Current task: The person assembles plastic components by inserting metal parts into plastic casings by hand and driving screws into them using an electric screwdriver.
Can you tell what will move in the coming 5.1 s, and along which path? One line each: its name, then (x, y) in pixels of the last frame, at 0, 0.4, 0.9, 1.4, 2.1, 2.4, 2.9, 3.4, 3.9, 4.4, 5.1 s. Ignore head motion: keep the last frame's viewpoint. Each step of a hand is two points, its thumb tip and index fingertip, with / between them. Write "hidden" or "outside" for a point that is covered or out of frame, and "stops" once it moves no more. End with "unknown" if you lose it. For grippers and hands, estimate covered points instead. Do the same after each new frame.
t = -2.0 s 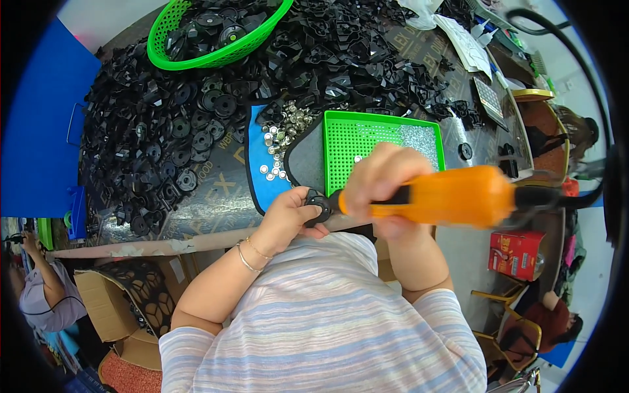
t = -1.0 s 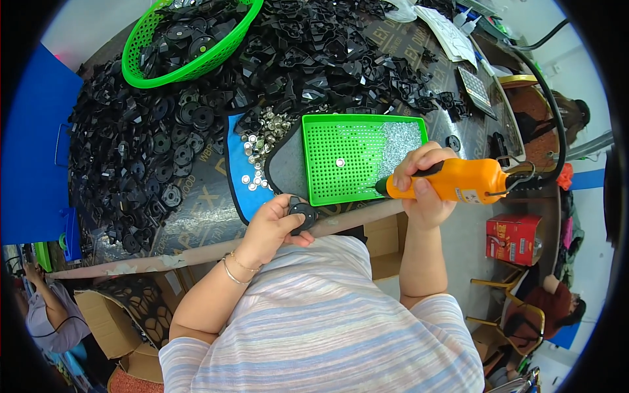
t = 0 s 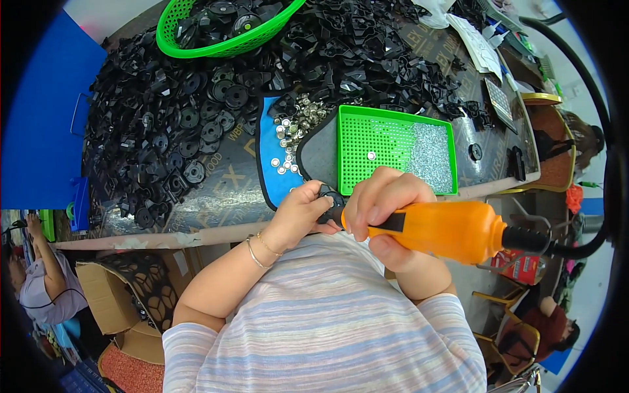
orange electric screwdriver: (432, 229) (432, 229) (520, 182) (519, 155) (510, 119) stops
left hand: (332, 199)/(334, 199) (334, 198)/(335, 198) (264, 24)/outside (192, 149)/(176, 127) (243, 206)/(239, 191) (196, 200)/(171, 174) (210, 199)/(180, 171) (195, 134)/(179, 107) (179, 128)/(168, 125) (221, 183)/(208, 150) (216, 200)/(213, 184)
right hand: (365, 243)/(376, 214) (366, 258)/(369, 224) (506, 176)/(511, 157) (512, 139)/(518, 135) (273, 174)/(266, 157) (219, 166)/(199, 140) (273, 178)/(254, 154) (316, 85)/(311, 65) (231, 120)/(219, 99) (256, 134)/(238, 122) (275, 193)/(268, 178)

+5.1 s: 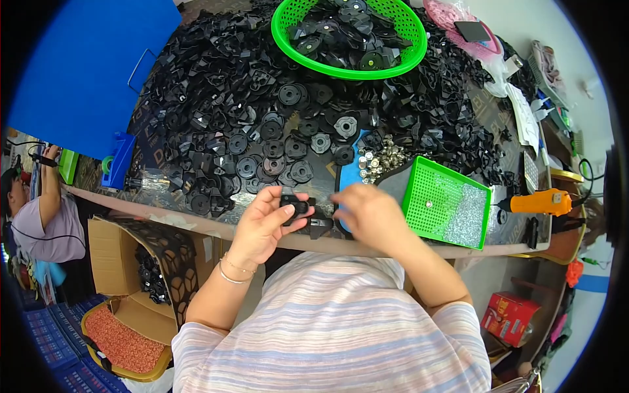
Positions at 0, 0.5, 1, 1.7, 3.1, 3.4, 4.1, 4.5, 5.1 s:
black plastic casing: (294, 206) (320, 212) (317, 211) (275, 197) (304, 207) stops
black plastic disc: hidden hidden hidden (320, 184) (349, 190) (331, 206) (320, 212) stops
small round metal insert: hidden (329, 208) (323, 212) (279, 195) (308, 207) (317, 208) (322, 211) stops
left hand: (291, 207)/(290, 191) (312, 223)/(318, 198) (312, 220)/(317, 195) (270, 207)/(272, 182) (304, 207)/(307, 195) (294, 197)/(312, 193) (293, 198)/(318, 197) stops
right hand: (342, 215)/(339, 200) (339, 207)/(335, 200) (334, 212)/(330, 196) (319, 196)/(318, 171) (356, 203)/(356, 180) (342, 223)/(333, 188) (333, 230)/(318, 195) (335, 229)/(317, 182) (335, 228)/(318, 186)

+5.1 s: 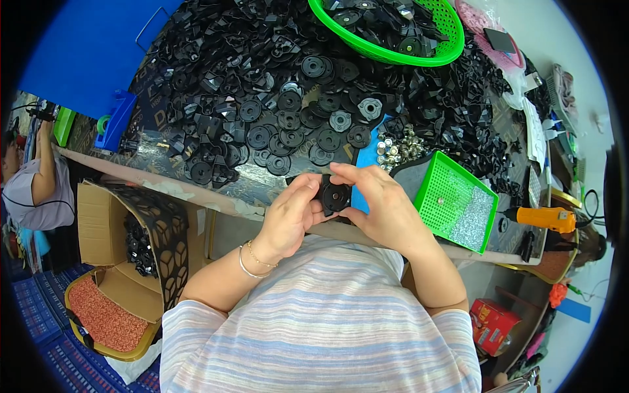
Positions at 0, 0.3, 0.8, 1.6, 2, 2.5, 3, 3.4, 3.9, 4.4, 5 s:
black plastic casing: (327, 187) (326, 185) (332, 185) (337, 177) stops
black plastic disc: (336, 196) (335, 197) (336, 198) (340, 175) stops
black plastic casing: hidden hidden hidden (307, 183) (292, 184) (315, 185) (343, 197) (340, 197) (335, 194) (316, 195) (327, 186)
small round metal insert: hidden hidden hidden hidden hidden hidden (359, 192) (343, 196) (335, 195) (317, 195) (327, 186)
black plastic disc: hidden hidden (328, 140) (328, 140) (328, 140) (328, 140) (328, 140) (328, 140) (328, 140) (328, 136) (374, 182)
left hand: (310, 180)/(331, 179) (325, 196)/(333, 181) (330, 204)/(334, 178) (304, 197)/(302, 171) (300, 192)/(289, 174) (314, 187)/(319, 173) (332, 200)/(346, 184) (330, 198)/(345, 183) (324, 197)/(340, 181) (305, 196)/(319, 179) (314, 189)/(330, 173)
right hand: (348, 213)/(338, 166) (346, 212)/(336, 169) (346, 198)/(345, 176) (352, 181)/(353, 163) (381, 162)/(381, 150) (384, 177)/(383, 171) (370, 193)/(372, 187) (362, 212)/(353, 199) (355, 179)/(353, 169) (327, 151)/(328, 125) (386, 198)/(389, 163)

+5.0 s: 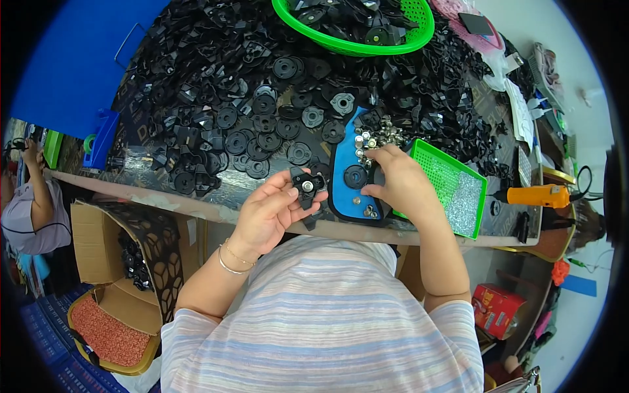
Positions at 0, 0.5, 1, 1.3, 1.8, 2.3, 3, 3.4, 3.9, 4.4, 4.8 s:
black plastic casing: (307, 186) (309, 187) (317, 187) (319, 188) (306, 191) (279, 189) stops
small round metal insert: (307, 186) (307, 187) (316, 187) (327, 193) hidden hidden hidden hidden hidden hidden hidden
black plastic disc: (356, 177) (356, 188) (361, 175) (327, 193) (314, 196) (281, 190) stops
black plastic casing: hidden hidden hidden hidden hidden (311, 212) (323, 210) (329, 210) (328, 207) (328, 202) (324, 203)
left hand: (294, 190)/(309, 172) (295, 190)/(309, 174) (304, 199)/(317, 173) (312, 203)/(322, 177) (309, 204)/(315, 184) (279, 192)/(274, 169) (313, 223)/(327, 206) (328, 213)/(337, 201) (326, 208)/(331, 200) (322, 198)/(331, 193) (318, 198)/(329, 194)
right hand: (370, 192)/(370, 157) (370, 195)/(352, 171) (364, 196)/(362, 164) (339, 209)/(331, 176) (326, 213)/(315, 180) (326, 225)/(325, 195) (349, 204)/(352, 192) (364, 174)/(362, 165) (365, 173)/(365, 166) (348, 206)/(340, 193) (342, 206)/(336, 190)

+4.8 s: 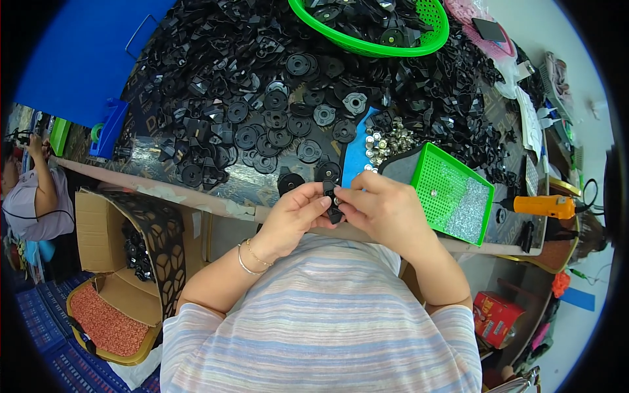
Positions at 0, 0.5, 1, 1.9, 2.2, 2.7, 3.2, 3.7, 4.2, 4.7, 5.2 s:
black plastic casing: (332, 201) (328, 200) (331, 199) (331, 188) (330, 196) (352, 208) (347, 200) stops
black plastic disc: (344, 131) (344, 133) (354, 130) (340, 193) (336, 197) (353, 208) (347, 200) stops
black plastic casing: hidden hidden hidden hidden hidden hidden hidden hidden (375, 135) (349, 153) (323, 147)
black plastic disc: hidden hidden hidden hidden hidden hidden hidden hidden (325, 152) (323, 156) (299, 148)
left hand: (327, 196)/(337, 193) (316, 195)/(329, 193) (321, 195)/(333, 191) (317, 192)/(331, 183) (319, 197)/(334, 186) (335, 213)/(332, 189) (307, 128)/(312, 112) (344, 113)/(346, 91) (324, 135)/(340, 137) (319, 137)/(340, 144) (290, 129)/(313, 132)
right hand: (351, 205)/(345, 189) (346, 141)/(355, 117) (352, 142)/(360, 124) (355, 209)/(341, 176) (349, 212)/(334, 180) (357, 208)/(355, 187) (380, 161)/(383, 148) (383, 149)/(389, 138) (383, 146)/(379, 129) (375, 178)/(374, 171) (373, 178)/(373, 172)

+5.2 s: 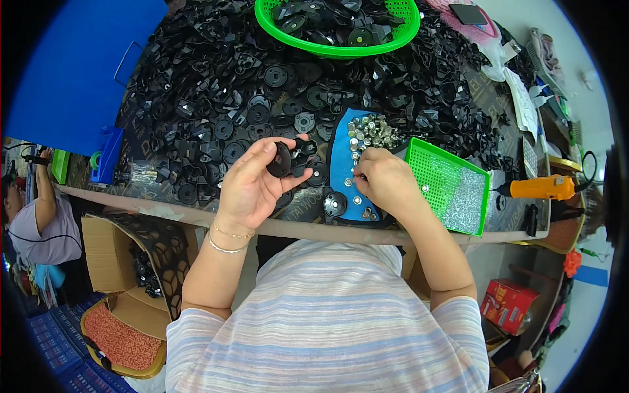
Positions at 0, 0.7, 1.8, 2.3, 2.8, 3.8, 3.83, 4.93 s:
black plastic casing: (303, 155) (322, 182) (323, 188) (328, 191) (328, 199) (333, 201) (334, 201) (334, 210)
black plastic disc: (279, 159) (299, 186) (301, 193) (304, 195) (310, 198) (337, 185) (337, 184) (337, 198)
left hand: (269, 143)/(291, 142) (293, 170)/(312, 173) (296, 178)/(313, 180) (297, 179)/(317, 182) (304, 182)/(321, 184) (306, 178)/(322, 162) (308, 179)/(323, 162) (316, 191)/(329, 170)
right hand: (362, 179)/(361, 173) (363, 179)/(365, 173) (363, 175)/(363, 171) (364, 169)/(364, 165) (339, 192)/(338, 185) (349, 179)/(359, 180) (350, 179)/(359, 182) (348, 219)/(335, 179)

